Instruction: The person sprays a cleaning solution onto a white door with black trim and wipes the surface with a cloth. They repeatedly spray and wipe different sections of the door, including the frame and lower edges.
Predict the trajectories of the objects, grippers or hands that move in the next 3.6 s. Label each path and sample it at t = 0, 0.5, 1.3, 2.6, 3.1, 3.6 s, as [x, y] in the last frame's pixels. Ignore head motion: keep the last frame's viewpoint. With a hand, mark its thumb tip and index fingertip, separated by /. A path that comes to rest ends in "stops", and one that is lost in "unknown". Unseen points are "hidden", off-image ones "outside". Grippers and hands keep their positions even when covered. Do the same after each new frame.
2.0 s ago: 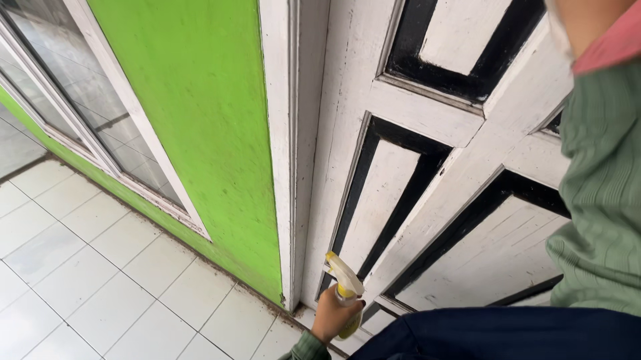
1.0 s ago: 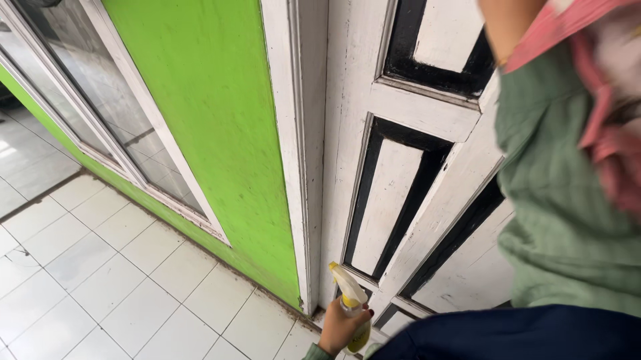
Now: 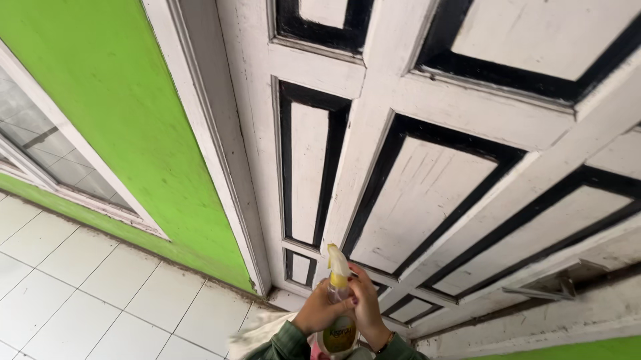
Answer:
clear spray bottle with yellow nozzle: [340, 305] [363, 320] [329, 80] [384, 315] [372, 308] [353, 283]
pink and white cloth: [275, 335] outside [94, 336] [310, 90] [306, 93] [311, 78]
left hand: [352, 305]/[345, 285] [350, 351]/[332, 310] [162, 324]/[168, 319] outside outside outside
right hand: [350, 279]/[344, 266] [351, 300]/[345, 288] outside/[346, 4] [372, 308]/[381, 287] [364, 294]/[371, 279] [345, 270]/[359, 252]

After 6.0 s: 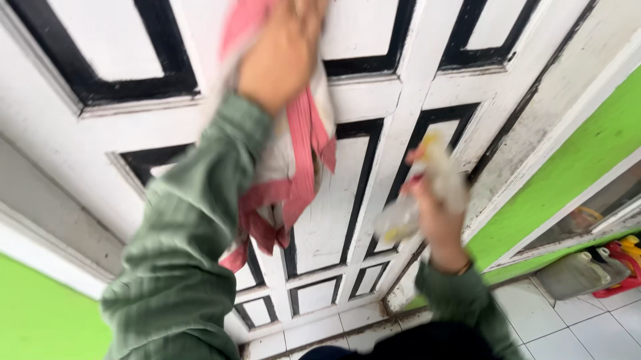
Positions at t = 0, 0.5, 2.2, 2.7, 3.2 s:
clear spray bottle with yellow nozzle: [421, 195] [402, 84] [481, 183] [466, 196] [426, 177]
pink and white cloth: hidden [282, 181] [341, 150] [355, 137] [368, 126]
right hand: [416, 181]/[424, 147] [384, 19]/[387, 21] [478, 155]/[476, 122] [459, 167]/[456, 134] [436, 148]/[439, 116]

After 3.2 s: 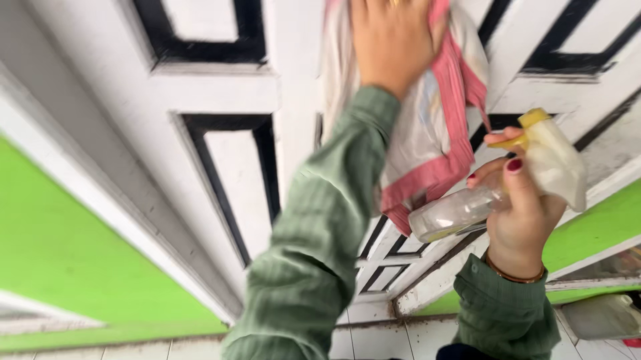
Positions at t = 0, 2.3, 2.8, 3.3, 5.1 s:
clear spray bottle with yellow nozzle: [496, 190] outside outside outside [456, 320]
pink and white cloth: [431, 125] [563, 127] [552, 156] [543, 182] [391, 215]
left hand: [446, 12]/outside outside unknown
right hand: [516, 161]/[524, 125] outside outside outside [444, 300]/[446, 295]

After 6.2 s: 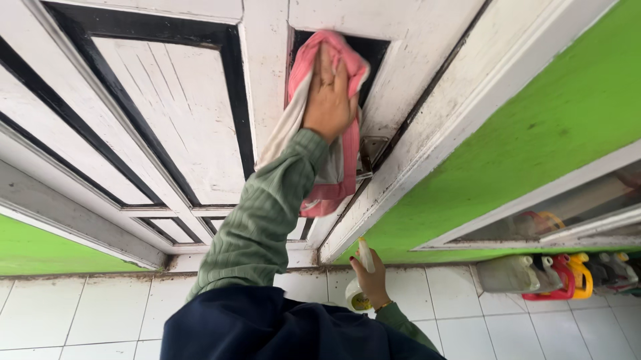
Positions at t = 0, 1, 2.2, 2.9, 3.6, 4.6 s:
clear spray bottle with yellow nozzle: [363, 280] [363, 273] [369, 282] [369, 290] [361, 292] [410, 171]
pink and white cloth: [330, 130] [342, 118] [382, 84] [344, 152] [352, 150] [328, 225]
left hand: [351, 99]/[341, 67] [357, 7]/[343, 15] [433, 59]/[449, 23] [378, 158]/[386, 147] [392, 132]/[405, 105] [347, 188]/[341, 177]
right hand: [353, 260]/[359, 250] [355, 259]/[360, 253] [363, 268]/[368, 257] [360, 277]/[365, 267] [353, 277]/[359, 263] [416, 136]/[433, 115]

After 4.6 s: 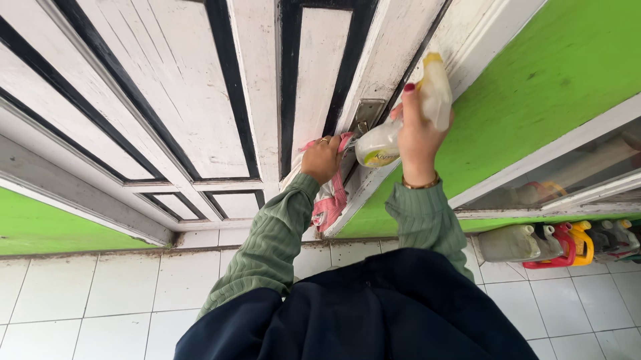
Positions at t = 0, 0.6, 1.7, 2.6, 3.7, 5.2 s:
clear spray bottle with yellow nozzle: [403, 125] [381, 164] [389, 191] [381, 195] [382, 208] [332, 162]
pink and white cloth: [325, 190] [326, 191] [354, 48] [360, 86] [367, 104] [248, 234]
left hand: [343, 153]/[337, 142] [328, 151]/[325, 145] [417, 54]/[422, 28] [404, 21]/[411, 6] [395, 24]/outside [214, 224]/[213, 218]
right hand: [408, 86]/[426, 65] [381, 139]/[386, 125] [388, 175]/[396, 160] [378, 182]/[385, 168] [377, 194]/[384, 179] [324, 146]/[328, 132]

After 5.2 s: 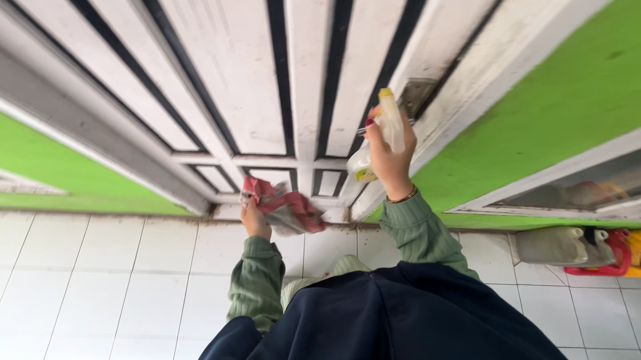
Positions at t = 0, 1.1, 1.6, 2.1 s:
clear spray bottle with yellow nozzle: [378, 140] [312, 216] [266, 189] [254, 143]
pink and white cloth: [283, 208] [183, 234] [178, 233] [148, 227]
left hand: [252, 196]/[251, 190] [145, 223]/[149, 219] [137, 225]/[140, 219] [106, 214]/[108, 207]
right hand: [370, 123]/[375, 108] [312, 193]/[322, 182] [258, 172]/[263, 165] [246, 119]/[258, 108]

